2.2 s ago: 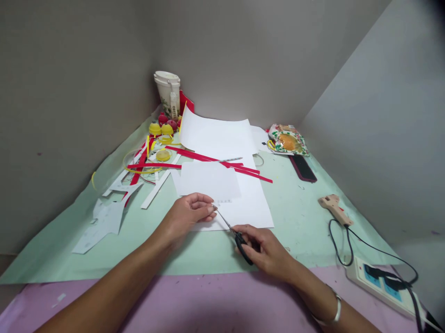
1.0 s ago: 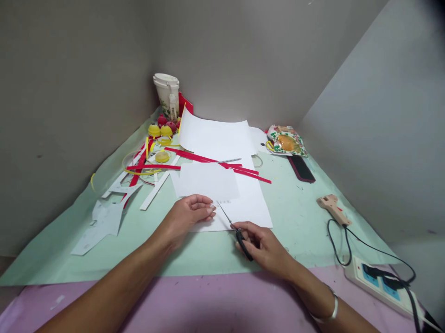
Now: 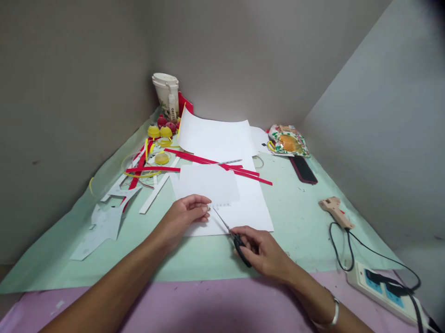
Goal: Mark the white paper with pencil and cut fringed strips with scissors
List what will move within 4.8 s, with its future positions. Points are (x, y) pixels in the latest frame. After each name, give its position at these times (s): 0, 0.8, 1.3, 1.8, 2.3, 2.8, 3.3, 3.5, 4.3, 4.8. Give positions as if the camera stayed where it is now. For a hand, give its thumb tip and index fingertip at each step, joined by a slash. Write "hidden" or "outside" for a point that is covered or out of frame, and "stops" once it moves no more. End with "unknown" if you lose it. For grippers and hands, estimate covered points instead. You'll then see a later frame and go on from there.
black-handled scissors: (235, 238) (234, 238) (239, 204) (234, 209) stops
tiny white paper cutout: (209, 207) (212, 209) (212, 181) (210, 184) (213, 185) (214, 185) (215, 185) stops
left hand: (211, 207)/(210, 203) (215, 210)/(214, 205) (216, 181)/(213, 178) (212, 185)/(210, 182) (213, 186)/(209, 182) (213, 184)/(209, 181) (216, 184)/(212, 181) stops
right hand: (241, 251)/(229, 237) (238, 253)/(227, 237) (243, 212)/(234, 198) (238, 219)/(228, 205) stops

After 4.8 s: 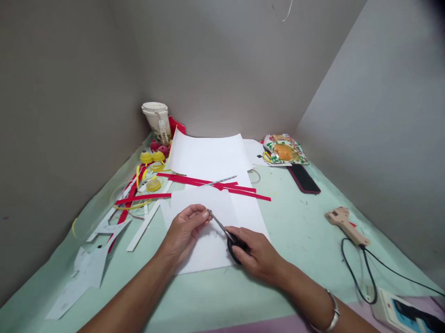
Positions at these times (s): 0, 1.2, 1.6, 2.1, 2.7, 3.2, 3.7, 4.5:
left hand: (210, 213)/(205, 209) (208, 215)/(204, 209) (202, 212)/(201, 207) (203, 215)/(202, 207) (204, 215)/(202, 207) (205, 214)/(204, 207) (209, 219)/(208, 212) (211, 218)/(213, 215)

